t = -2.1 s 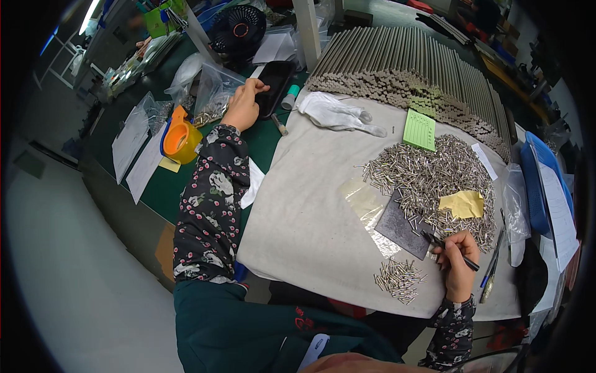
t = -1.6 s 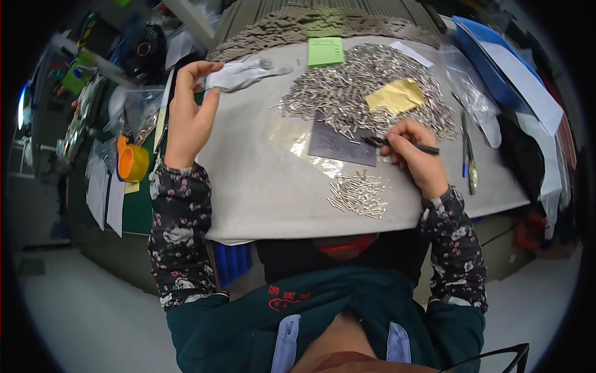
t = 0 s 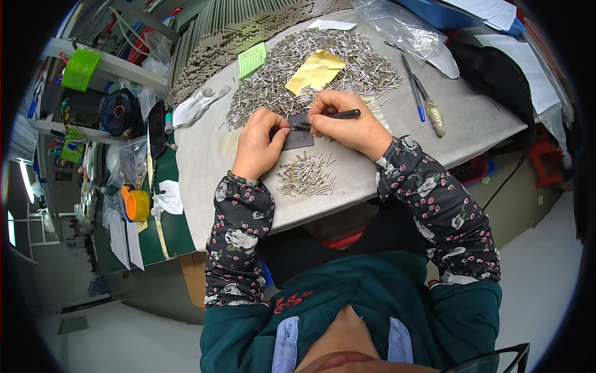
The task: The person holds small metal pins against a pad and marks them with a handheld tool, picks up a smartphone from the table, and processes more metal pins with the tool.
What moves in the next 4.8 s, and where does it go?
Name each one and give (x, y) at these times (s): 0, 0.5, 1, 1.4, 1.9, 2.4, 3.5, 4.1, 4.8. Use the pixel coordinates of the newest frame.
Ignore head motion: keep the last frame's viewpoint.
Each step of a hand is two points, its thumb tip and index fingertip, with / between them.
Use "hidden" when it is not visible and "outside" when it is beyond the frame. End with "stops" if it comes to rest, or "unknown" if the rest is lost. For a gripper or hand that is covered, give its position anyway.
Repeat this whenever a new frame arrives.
left hand: (284, 131)/(282, 128) (275, 138)/(272, 135) (282, 133)/(275, 130) (280, 132)/(280, 127) (278, 136)/(280, 133) (279, 135)/(276, 131) (288, 133)/(285, 130) (287, 133)/(285, 131) (270, 129)/(267, 125)
right hand: (312, 120)/(313, 121) (302, 122)/(304, 123) (305, 119)/(306, 120) (310, 115)/(309, 117) (301, 114)/(303, 116) (305, 117)/(305, 119) (317, 122)/(316, 123) (315, 122)/(314, 123) (307, 124)/(306, 125)

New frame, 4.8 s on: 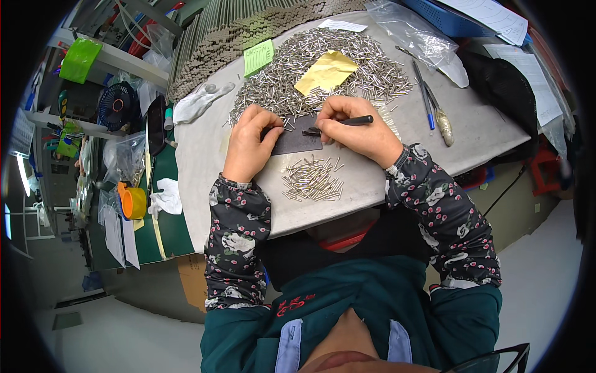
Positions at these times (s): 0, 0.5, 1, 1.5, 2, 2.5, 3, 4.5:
small metal pin: (286, 129) (302, 131) (304, 130) (304, 131) (304, 132) (307, 156) hidden hidden
left hand: (279, 130)/(277, 125) (293, 131)/(291, 127) (297, 131)/(294, 128) (295, 131)/(292, 128) (295, 131)/(292, 129) (297, 149)/(296, 145) (291, 129)/(290, 123) (298, 130)/(295, 127)

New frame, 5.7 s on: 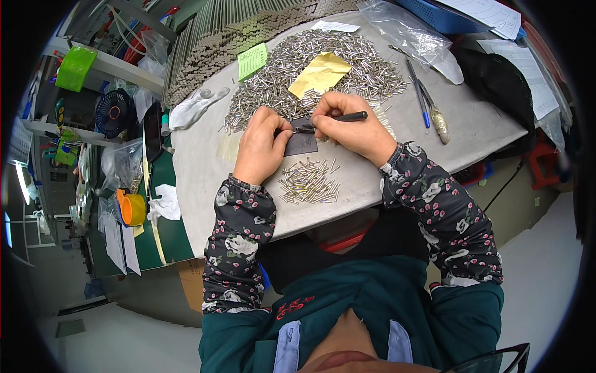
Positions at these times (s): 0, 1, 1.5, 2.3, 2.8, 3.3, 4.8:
small metal pin: hidden hidden (286, 127) (298, 133) (295, 136) (297, 132) hidden

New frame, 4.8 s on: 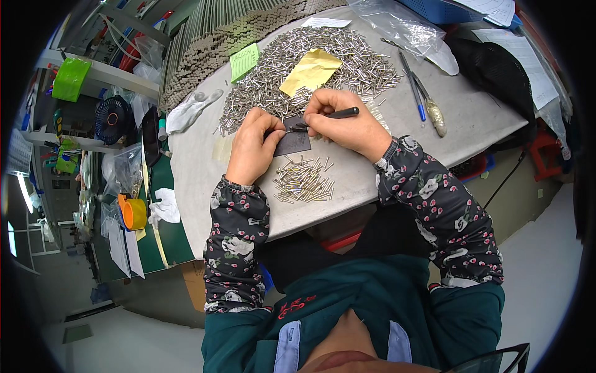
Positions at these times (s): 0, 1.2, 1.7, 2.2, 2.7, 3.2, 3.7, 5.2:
small metal pin: hidden hidden hidden hidden hidden (268, 124) (289, 132) (289, 132)

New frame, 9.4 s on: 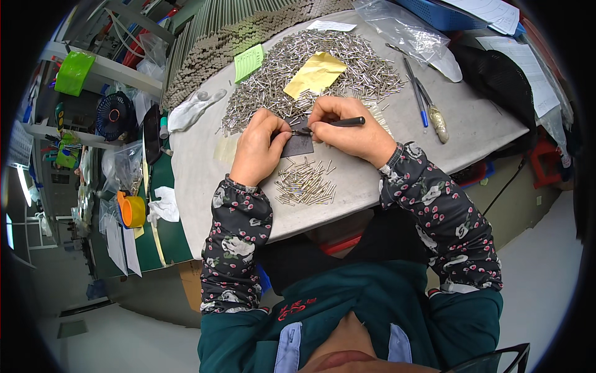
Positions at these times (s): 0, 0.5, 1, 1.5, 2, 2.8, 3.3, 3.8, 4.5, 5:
black handheld marking tool: (331, 126) (337, 121) (337, 121) (333, 124) (330, 122) (326, 120) (317, 134) (329, 139) (335, 130) (338, 123)
left hand: (285, 135)/(283, 132) (290, 134)/(288, 129) (291, 133)/(289, 129) (287, 138)/(281, 135) (285, 139)/(278, 134) (300, 352)/(321, 350) outside outside (294, 333)/(274, 316) (287, 139)/(277, 138)
right hand: (317, 127)/(316, 127) (323, 123)/(321, 124) (324, 124)/(322, 124) (318, 126)/(316, 126) (316, 126)/(314, 126) (306, 121)/(306, 125) (299, 133)/(299, 135) (310, 138)/(309, 141) (316, 131)/(315, 134) (318, 121)/(318, 125)

